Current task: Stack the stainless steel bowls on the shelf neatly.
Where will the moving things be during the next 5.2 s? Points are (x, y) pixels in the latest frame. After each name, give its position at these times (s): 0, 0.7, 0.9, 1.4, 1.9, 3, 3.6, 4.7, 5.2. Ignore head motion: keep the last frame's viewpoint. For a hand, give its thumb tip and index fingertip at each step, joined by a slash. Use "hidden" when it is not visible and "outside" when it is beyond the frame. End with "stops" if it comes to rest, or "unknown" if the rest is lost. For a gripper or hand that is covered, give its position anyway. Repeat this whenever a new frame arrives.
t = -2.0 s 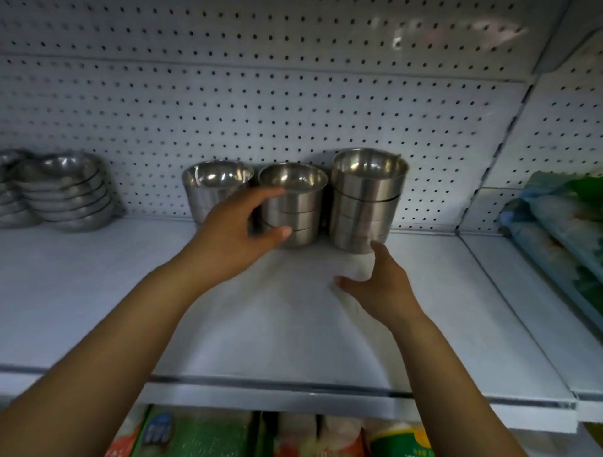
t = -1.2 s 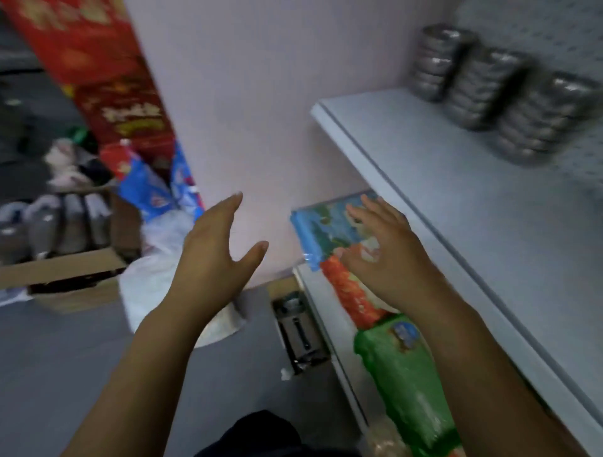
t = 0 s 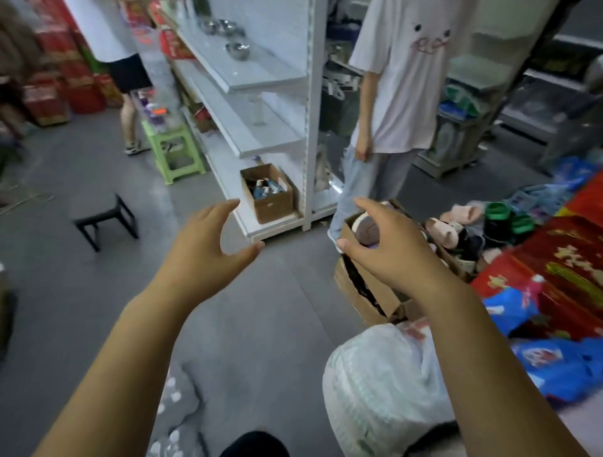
small stainless steel bowl: (238, 51) (238, 51) (238, 51) (238, 51) (238, 51) (217, 28) (216, 29) (204, 21) (203, 23)
left hand: (261, 241)/(238, 195) (177, 100)/(159, 69) (172, 80)/(158, 54) (180, 43)/(169, 24) (181, 44)/(175, 31) (193, 28)/(192, 26) (205, 28)/(202, 21) (194, 33)/(207, 18) (198, 36)/(208, 24)
right hand: (340, 236)/(354, 194) (221, 106)/(231, 84) (214, 91)/(223, 74) (204, 52)/(210, 40) (211, 50)/(224, 44) (210, 35)/(218, 35) (207, 31)/(222, 26) (193, 20)/(209, 18) (190, 22)/(212, 20)

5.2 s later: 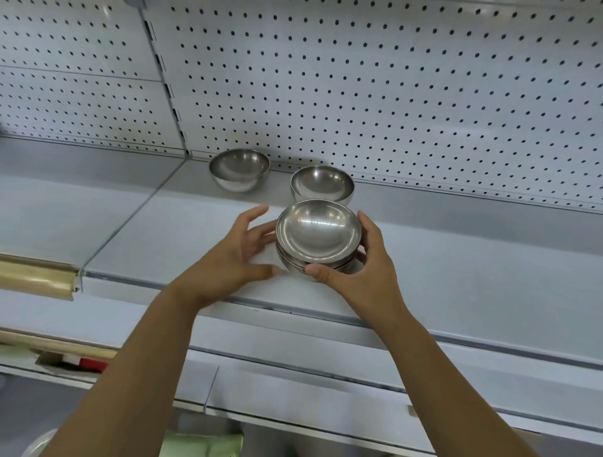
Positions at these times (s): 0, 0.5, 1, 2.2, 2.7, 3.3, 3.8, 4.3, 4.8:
small stainless steel bowl: (318, 233) (320, 232) (320, 228) (325, 253) (389, 246) (394, 246) (396, 248) (392, 251) (393, 257)
small stainless steel bowl: (313, 266) (316, 266) (315, 261) (323, 263) (386, 256) (389, 256) (391, 257) (386, 259) (387, 266)
small stainless steel bowl: (239, 170) (240, 168) (245, 162) (321, 220) (388, 217) (393, 218) (394, 233) (386, 236) (384, 243)
small stainless steel bowl: (322, 185) (322, 185) (322, 185) (322, 185) (322, 185) (318, 182) (402, 194) (403, 207) (403, 211)
left hand: (276, 275)/(269, 211) (248, 190)/(226, 170) (250, 177)/(232, 169) (293, 236)/(277, 203) (316, 209)/(302, 186) (328, 202)/(305, 184) (388, 223)/(382, 178) (388, 231)/(372, 173) (395, 243)/(375, 188)
right hand: (307, 273)/(353, 207) (300, 275)/(353, 206) (300, 270)/(347, 203) (302, 273)/(349, 213) (357, 257)/(421, 209) (367, 258)/(428, 214) (369, 260)/(425, 214) (366, 268)/(420, 214) (372, 279)/(424, 222)

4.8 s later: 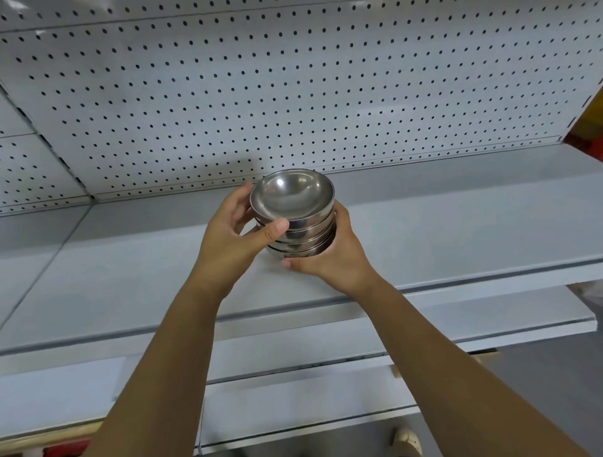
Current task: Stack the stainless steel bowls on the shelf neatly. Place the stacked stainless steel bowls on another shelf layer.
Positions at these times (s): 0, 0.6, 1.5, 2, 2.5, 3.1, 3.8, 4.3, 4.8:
small stainless steel bowl: (296, 241) (510, 268) outside outside outside outside outside outside outside
small stainless steel bowl: (298, 251) (511, 281) outside outside outside outside outside outside outside
small stainless steel bowl: (295, 231) (509, 253) outside outside outside outside outside outside outside
small stainless steel bowl: (293, 199) (520, 209) outside outside outside outside outside outside outside
left hand: (284, 229)/(261, 186) (521, 241)/(459, 181) outside outside outside outside outside outside outside
right hand: (283, 267)/(318, 203) (479, 291)/(528, 213) outside outside outside outside outside outside outside

